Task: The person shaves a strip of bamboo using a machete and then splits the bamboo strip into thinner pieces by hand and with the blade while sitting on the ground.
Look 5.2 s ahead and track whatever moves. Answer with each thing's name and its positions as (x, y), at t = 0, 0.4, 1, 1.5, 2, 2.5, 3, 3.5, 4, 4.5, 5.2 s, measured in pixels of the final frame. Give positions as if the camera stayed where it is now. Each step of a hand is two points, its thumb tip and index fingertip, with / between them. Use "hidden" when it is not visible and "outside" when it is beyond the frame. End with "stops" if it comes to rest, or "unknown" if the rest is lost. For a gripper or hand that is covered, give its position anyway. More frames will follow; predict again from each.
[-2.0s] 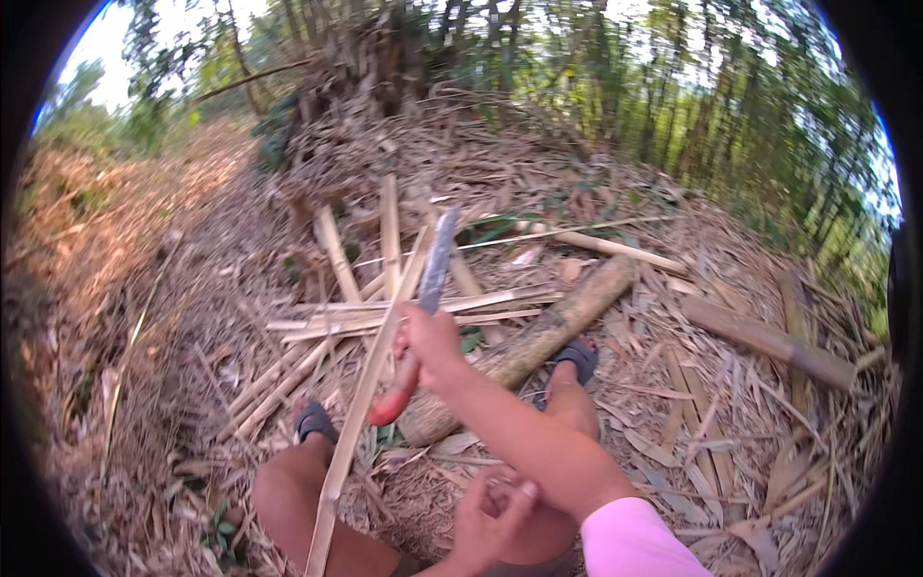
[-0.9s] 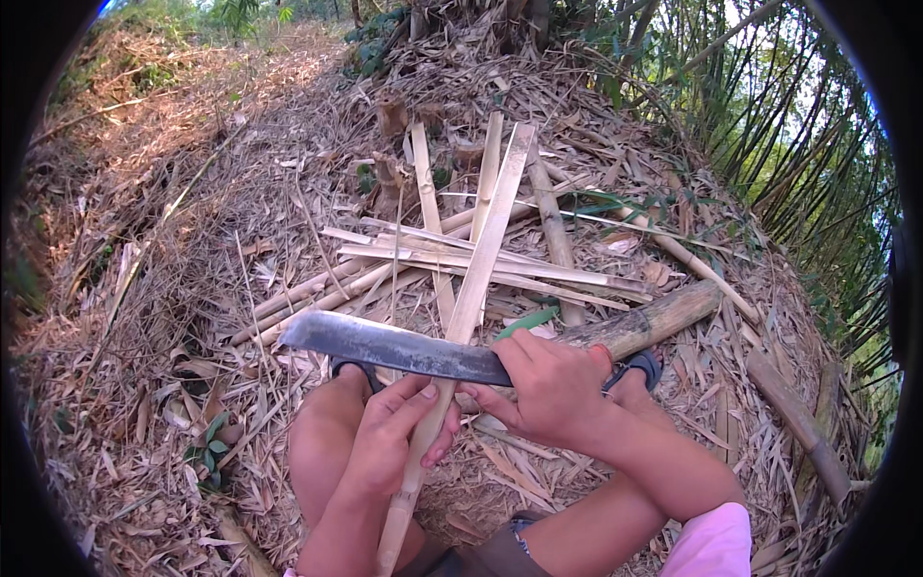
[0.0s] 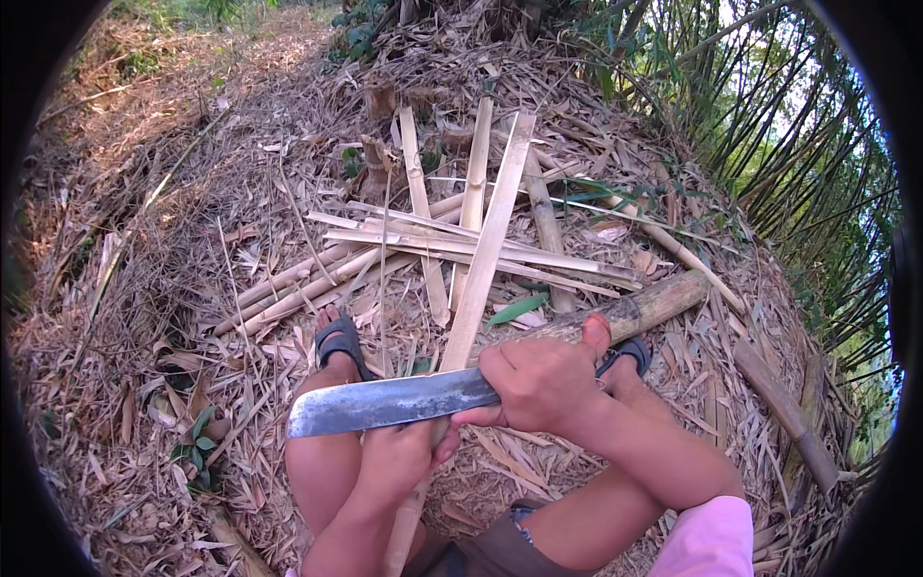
machete with red handle: (454, 391) (515, 302) (581, 223) (589, 220) (537, 261) (545, 280) (560, 282) (574, 283) (591, 271) (436, 425) (432, 423)
long flat bamboo strip: (464, 332) (474, 340) (499, 366) (494, 364) (475, 361) (480, 382) (478, 400) (475, 425) (486, 417) (446, 362) (435, 352)
left hand: (436, 400)/(450, 405) (451, 394)/(477, 399) (467, 428)/(484, 437) (466, 430)/(482, 444) (443, 407)/(460, 436) (436, 395)/(497, 436) (430, 417)/(484, 452) (426, 416)/(481, 456) (453, 437)/(487, 465) (411, 428)/(436, 444) (405, 428)/(425, 454)
right hand: (457, 416)/(508, 375) (524, 325)/(573, 305) (580, 247)/(603, 265) (593, 230)/(615, 244) (549, 277)/(573, 302) (505, 305)/(518, 318) (519, 293)/(536, 306) (535, 277)/(549, 292) (563, 254)/(559, 280) (431, 449)/(489, 427) (426, 446)/(486, 411)

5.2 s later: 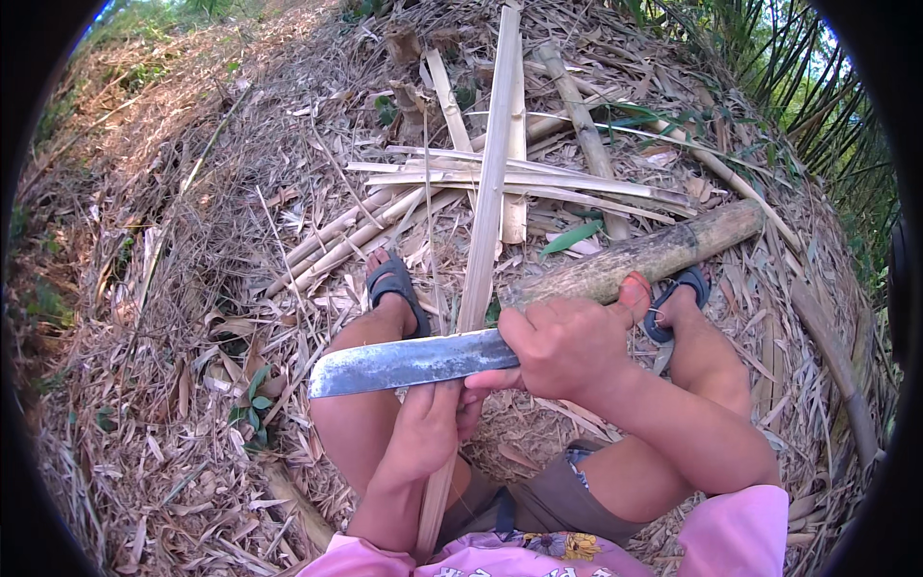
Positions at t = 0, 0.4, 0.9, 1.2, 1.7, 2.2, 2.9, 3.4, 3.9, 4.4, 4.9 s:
machete with red handle: (480, 352) (503, 328) (501, 294) (486, 370) (518, 344) (667, 244) (506, 357) (502, 328) (486, 353) (459, 368) (485, 372)
long flat bamboo strip: (480, 274) (485, 276) (499, 282) (500, 274) (499, 281) (512, 303) (515, 270) (474, 280) (465, 277) (467, 281) (444, 277)
left hand: (451, 359)/(473, 387) (464, 355)/(491, 376) (468, 355)/(511, 367) (473, 385)/(493, 397) (484, 377)/(505, 394) (480, 380)/(511, 401) (479, 379)/(500, 388) (442, 363)/(481, 383) (451, 372)/(470, 402) (436, 377)/(465, 405) (448, 391)/(461, 394)
right hand: (475, 378)/(538, 337) (494, 355)/(556, 314) (534, 325)/(597, 309) (479, 404)/(549, 364) (509, 376)/(579, 330) (643, 206)/(661, 265) (500, 384)/(574, 345) (500, 355)/(568, 332) (475, 384)/(547, 346) (465, 396)/(529, 360) (481, 403)/(552, 363)

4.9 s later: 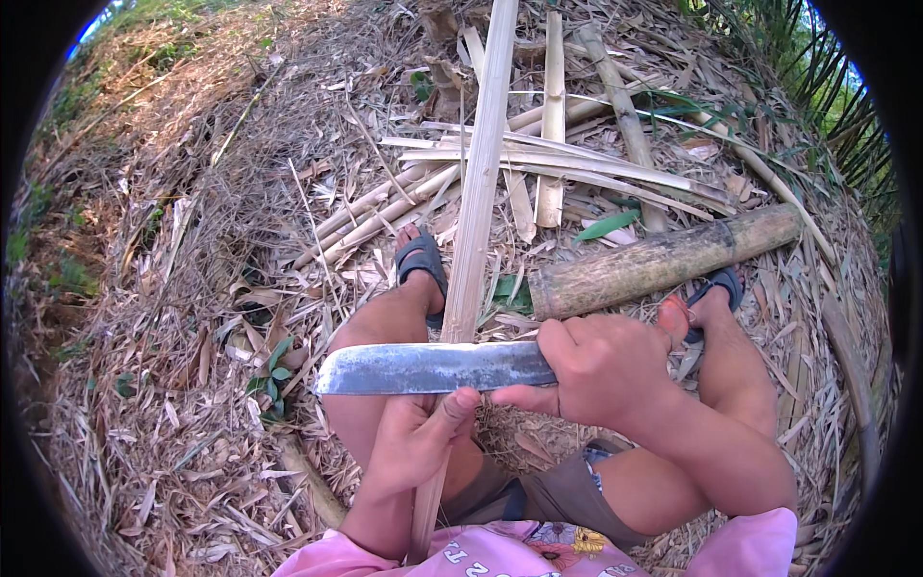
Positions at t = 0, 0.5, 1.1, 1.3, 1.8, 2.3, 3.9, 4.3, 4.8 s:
machete with red handle: (505, 364) (522, 352) (491, 365) (477, 370) (488, 363) (510, 339) (737, 165) (575, 218) (501, 327)
long flat bamboo strip: (469, 260) (476, 261) (513, 276) (522, 271) (509, 266) (501, 266) (546, 324) (513, 262) (511, 236)
left hand: (464, 380)/(478, 385) (480, 375)/(487, 391) (446, 394)/(504, 392) (439, 396)/(501, 400) (458, 380)/(493, 397) (459, 354)/(497, 394) (484, 463)/(490, 488) (498, 330)/(528, 336) (484, 343)/(501, 367)
right hand: (497, 396)/(576, 359) (510, 379)/(590, 349) (489, 403)/(563, 359) (478, 407)/(557, 362) (480, 391)/(562, 355) (489, 367)/(563, 341) (700, 159)/(715, 188) (601, 238)/(637, 257) (492, 361)/(573, 322)

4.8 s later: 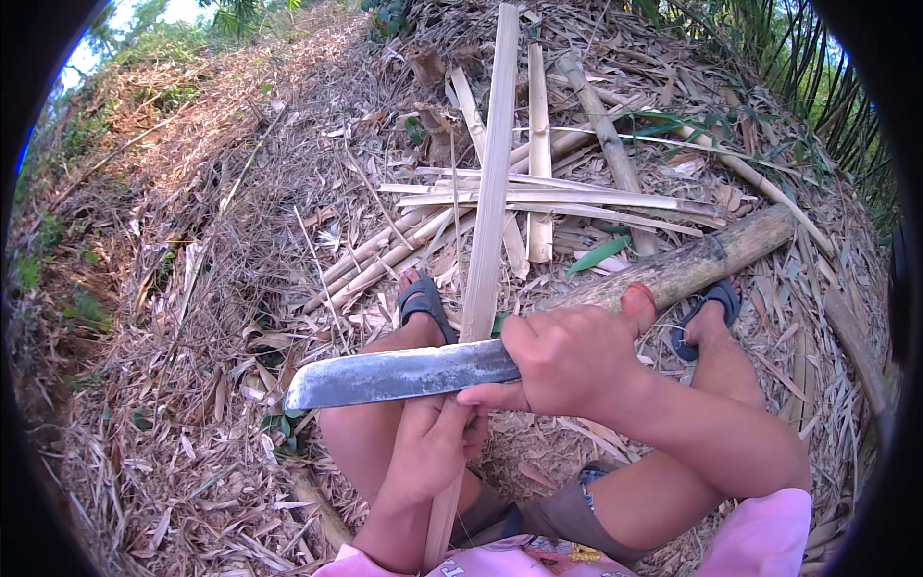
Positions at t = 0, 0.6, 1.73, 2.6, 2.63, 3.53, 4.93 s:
machete with red handle: (476, 364) (492, 358) (513, 350) (490, 353) (489, 348) (728, 174) (747, 165)
long flat bamboo strip: (483, 281) (502, 289) (510, 287) (523, 282) (522, 284) (483, 336) (471, 298)
left hand: (463, 377)/(480, 399) (485, 394)/(504, 404) (492, 394)/(512, 403) (495, 379)/(519, 383) (495, 376)/(520, 383) (462, 456)/(475, 464) (456, 439)/(478, 432)
right hand: (468, 393)/(544, 355) (483, 388)/(561, 337) (506, 378)/(574, 334) (487, 379)/(568, 352) (488, 375)/(570, 350) (706, 198)/(715, 235) (717, 184)/(711, 237)

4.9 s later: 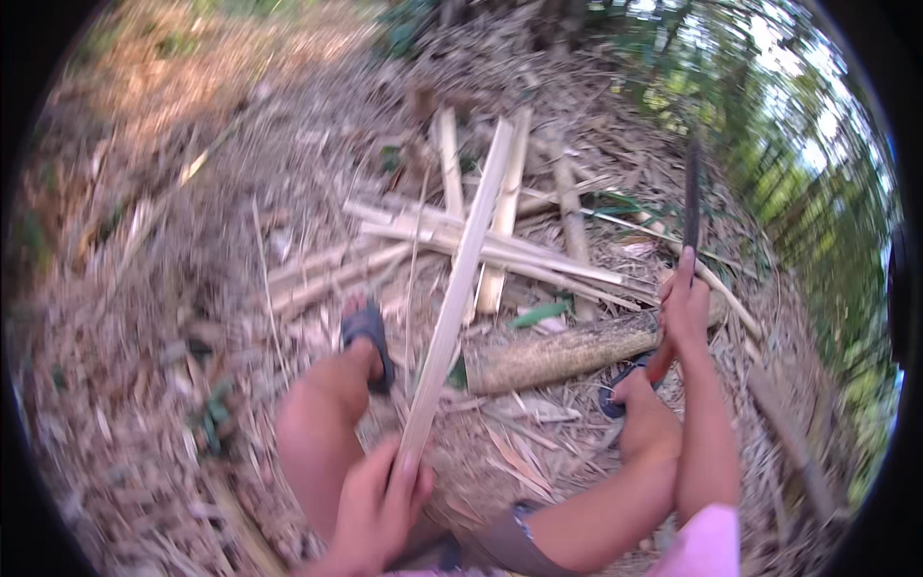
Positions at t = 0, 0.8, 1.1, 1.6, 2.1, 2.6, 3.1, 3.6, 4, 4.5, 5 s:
machete with red handle: (689, 252) (534, 298) (554, 275) (582, 272) (466, 357) (497, 335) (560, 258) (623, 262) (677, 254) (488, 351) (569, 272)
long flat bamboo strip: (444, 332) (432, 327) (462, 311) (499, 323) (488, 318) (487, 317) (491, 349) (519, 378) (498, 347) (501, 289) (502, 314)
left hand: (420, 459)/(437, 454) (418, 357)/(438, 377) (436, 328)/(439, 382) (479, 347)/(504, 384) (461, 369)/(467, 396) (462, 381)/(473, 401) (450, 433)/(456, 450) (471, 462)/(477, 479) (461, 455)/(471, 466) (471, 361)/(482, 375) (462, 409)/(474, 420)
right hand: (662, 265)/(648, 307) (522, 303)/(509, 356) (521, 280)/(504, 306) (533, 276)/(532, 297) (456, 382)/(512, 360) (502, 342)/(561, 331) (538, 300)/(584, 304) (617, 268)/(635, 290) (682, 236)/(661, 281) (481, 374)/(542, 344) (577, 288)/(598, 307)

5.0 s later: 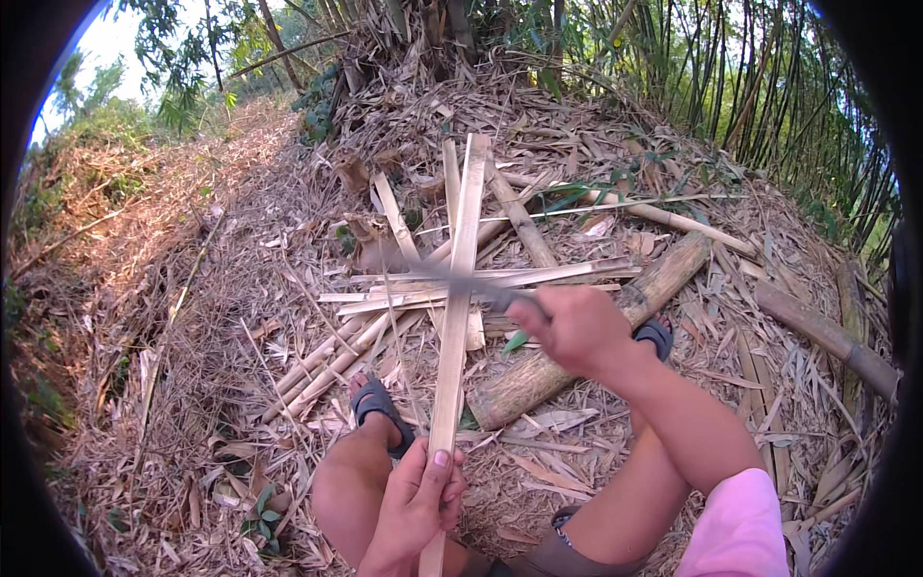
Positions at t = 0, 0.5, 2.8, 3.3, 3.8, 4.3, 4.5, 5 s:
machete with red handle: (505, 297) (605, 227) hidden hidden hidden (462, 377) (468, 370) (480, 336)
long flat bamboo strip: (451, 361) (466, 424) hidden hidden hidden (462, 300) (465, 305) (454, 316)
left hand: (441, 456)/(459, 462) (442, 553)/(456, 556) unknown
right hand: (512, 312)/(551, 316) (597, 209)/(604, 246) unknown

